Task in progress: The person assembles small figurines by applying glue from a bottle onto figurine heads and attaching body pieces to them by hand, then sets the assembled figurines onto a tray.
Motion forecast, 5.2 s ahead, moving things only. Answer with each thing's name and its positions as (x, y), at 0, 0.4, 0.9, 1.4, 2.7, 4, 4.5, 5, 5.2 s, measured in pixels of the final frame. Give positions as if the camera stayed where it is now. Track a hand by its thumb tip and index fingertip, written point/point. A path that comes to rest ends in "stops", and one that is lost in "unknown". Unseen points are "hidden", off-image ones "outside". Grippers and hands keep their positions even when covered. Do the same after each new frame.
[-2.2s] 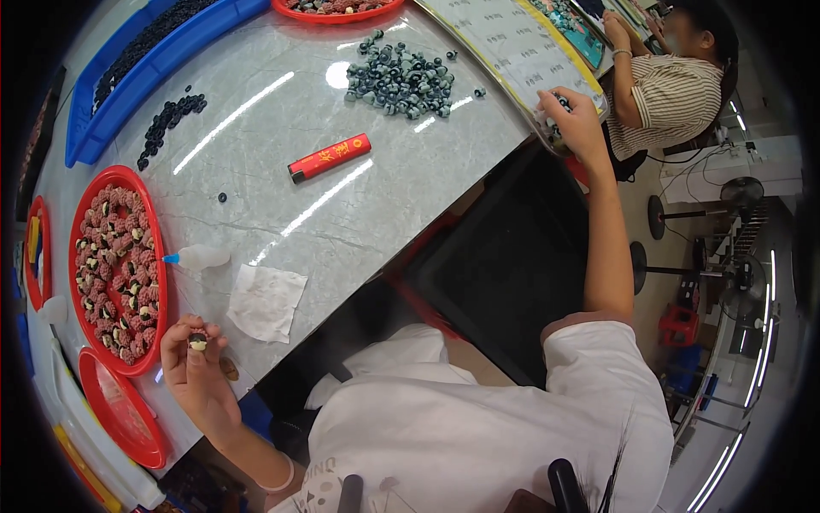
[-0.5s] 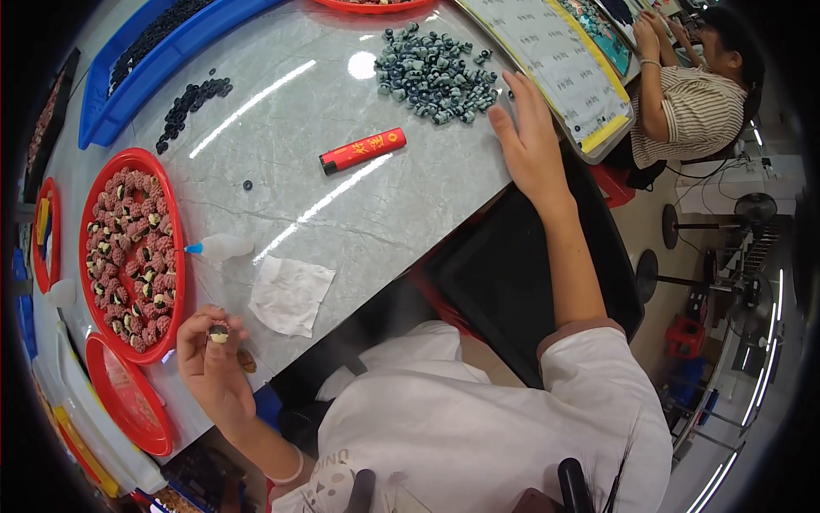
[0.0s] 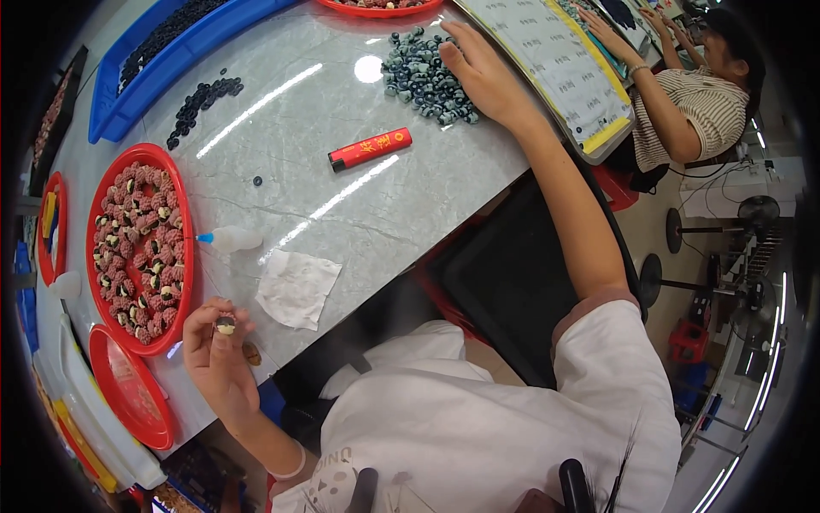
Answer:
pile of grey-green figurine bodies: (427, 77) (406, 88) (389, 92) (350, 89) (361, 84) stops
right hand: (444, 50)/(450, 24) (391, 56)/(379, 32) (451, 135)/(459, 73) (370, 89)/(369, 42) (593, 145)/(578, 134) (594, 160)/(591, 151) stops

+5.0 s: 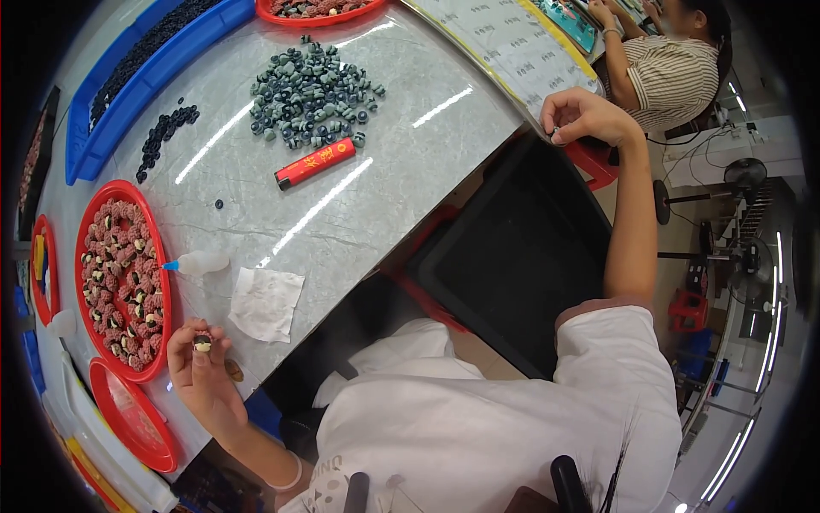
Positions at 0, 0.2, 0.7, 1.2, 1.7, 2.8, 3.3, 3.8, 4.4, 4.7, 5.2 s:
pink-haired figurine head: (202, 342) (203, 342) (204, 342) (207, 340) (209, 343) (254, 323) (247, 332) (245, 338) (252, 345) (296, 332) (340, 323)
grey-green figurine body: hidden hidden hidden hidden hidden hidden hidden hidden (365, 118) (344, 163) (249, 357)
grey-green figurine body: (553, 132) (552, 129) (552, 119) (378, 106) hidden hidden hidden hidden hidden hidden hidden
left hand: (198, 351)/(192, 330) (198, 351)/(193, 330) (198, 354)/(191, 332) (200, 353)/(193, 331) (200, 355)/(193, 331) (212, 351)/(207, 330) (207, 358)/(204, 335) (206, 357)/(204, 336) (203, 358)/(199, 333) (198, 385)/(206, 337) (216, 391)/(227, 342)
right hand: (563, 142)/(558, 133) (561, 137)/(558, 132) (562, 120)/(557, 113) (396, 105)/(385, 95) (537, 87)/(536, 77) (563, 124)/(558, 118) (556, 120)/(551, 113) (415, 83)/(408, 75) (379, 118)/(373, 104) (351, 171)/(335, 152) (273, 371)/(240, 341)

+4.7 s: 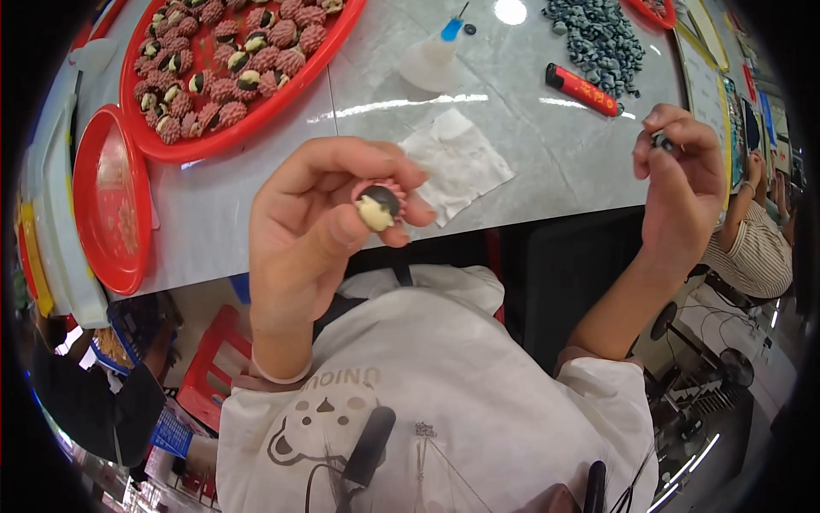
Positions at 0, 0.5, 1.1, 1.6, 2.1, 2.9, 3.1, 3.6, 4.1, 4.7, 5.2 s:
pink-haired figurine head: (378, 205) (435, 228) (447, 245) (428, 219) (90, 208) stops
pink-haired figurine head: hidden hidden hidden hidden hidden (314, 123) (341, 188) (393, 188) (392, 201) (393, 201) (342, 210)
glue bottle with blue nozzle: (432, 62) (432, 62) (432, 62) (432, 62) (432, 62) (416, 67) (495, 91) (566, 164) (526, 211) (553, 99) (442, 69)
grey-green figurine body: (661, 141) (489, 232) (471, 260) (404, 226) hidden hidden hidden hidden hidden hidden hidden
left hand: (346, 221)/(383, 152) (414, 257)/(422, 182) (419, 315)/(430, 219) (413, 279)/(407, 193) (152, 96)/(154, 63) (282, 141)/(281, 102) (342, 224)/(319, 149) (351, 208)/(369, 146) (360, 227)/(371, 161) (359, 224)/(368, 162) (350, 225)/(350, 173)
right hand: (660, 151)/(663, 128) (506, 270)/(519, 209) (461, 301)/(508, 261) (415, 279)/(416, 247) (582, 145)/(581, 126) (447, 92)/(446, 37) (533, 113)/(522, 60) (637, 195)/(593, 105) (596, 256)/(603, 131) (555, 136)/(589, 72) (626, 117)/(631, 102)

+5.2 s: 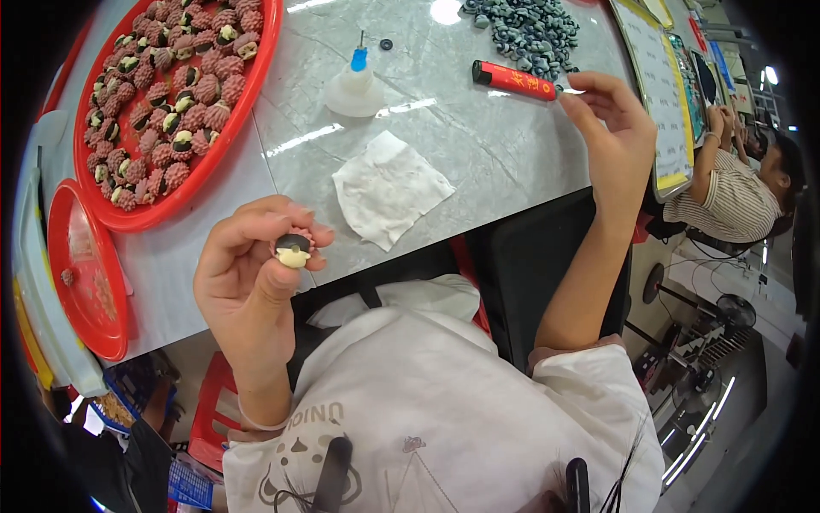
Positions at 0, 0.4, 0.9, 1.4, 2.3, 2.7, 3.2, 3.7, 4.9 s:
pink-haired figurine head: (293, 248) (312, 246) (375, 246) (383, 261) (62, 248) stops
pink-haired figurine head: hidden hidden hidden hidden hidden (146, 128) (283, 230) (323, 242) (288, 232)
glue bottle with blue nozzle: (355, 88) (355, 88) (355, 88) (355, 88) (355, 88) (355, 88) (490, 159) (486, 213) (379, 104)
grey-green figurine body: (560, 88) (585, 120) (521, 200) (450, 239) (64, 238) stops
left hand: (284, 270)/(282, 217) (305, 273)/(304, 214) (326, 289)/(335, 211) (347, 325)/(343, 239) (132, 154)/(133, 133) (154, 148)/(149, 123) (264, 255)/(287, 185) (312, 264)/(327, 193) (278, 253)/(279, 204)
right hand: (569, 99)/(572, 82) (600, 126)/(584, 103) (497, 238)/(466, 188) (411, 277)/(417, 257) (502, 148)/(498, 119) (429, 103)/(433, 58) (538, 193)/(502, 90) (571, 249)/(544, 117) (572, 86)/(575, 69)

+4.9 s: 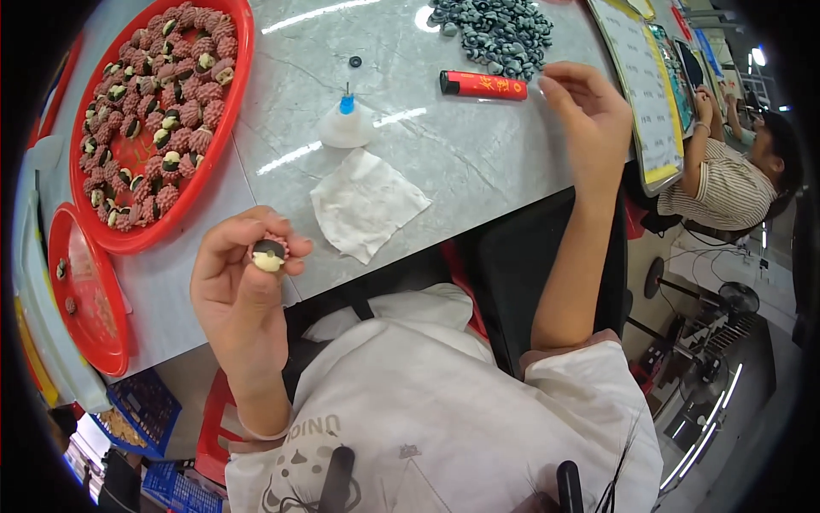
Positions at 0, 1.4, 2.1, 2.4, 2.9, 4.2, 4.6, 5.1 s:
pink-haired figurine head: (269, 253) (257, 267) (266, 261) (260, 264) (261, 260) (296, 276) (287, 266) (281, 268)
grey-green figurine body: (539, 77) hidden hidden (411, 125) stops
small dark collar ring: hidden hidden hidden (375, 95) (375, 94) (415, 146) (416, 145) (451, 137)
left hand: (259, 273)/(260, 226) (245, 287)/(248, 239) (257, 281)/(256, 232) (250, 284)/(249, 235) (252, 278)/(250, 233) (280, 297)/(290, 227) (274, 286)/(277, 225) (266, 288)/(270, 235)
right hand: (545, 85)/(546, 68) (411, 98)/(400, 83) (381, 89)/(386, 86) (427, 88)/(433, 78) (399, 78)/(397, 74) (467, 131)/(458, 122) (440, 150)/(436, 138) (469, 141)/(466, 133)

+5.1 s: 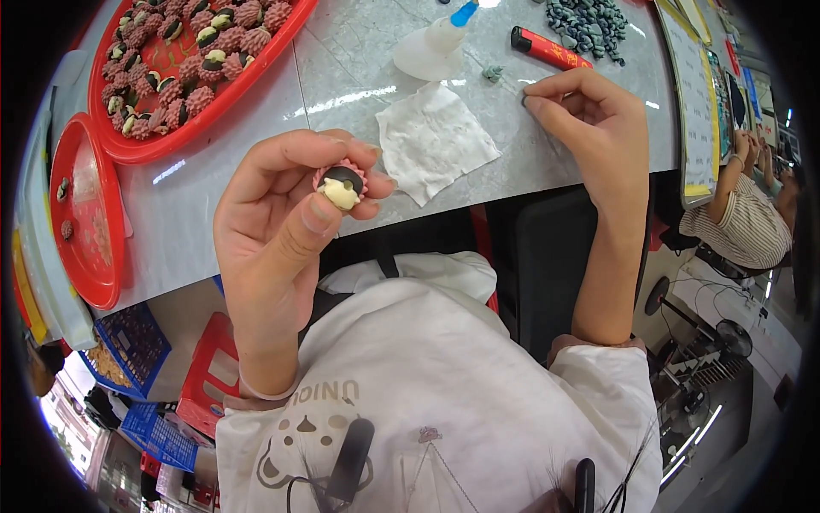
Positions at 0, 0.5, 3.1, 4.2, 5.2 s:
pink-haired figurine head: (341, 185) (337, 183) (325, 187) (292, 208) (247, 281)
small dark collar ring: (525, 99) (530, 96) (520, 96) (497, 68) (497, 63)
left hand: (320, 205)/(332, 145) (319, 202)/(333, 142) (312, 207)/(319, 149) (278, 229)/(285, 170) (238, 300)/(239, 242)
right hand: (543, 106)/(541, 98) (548, 106)/(547, 92) (537, 101)/(542, 96) (527, 69)/(523, 57) (523, 80)/(523, 58)

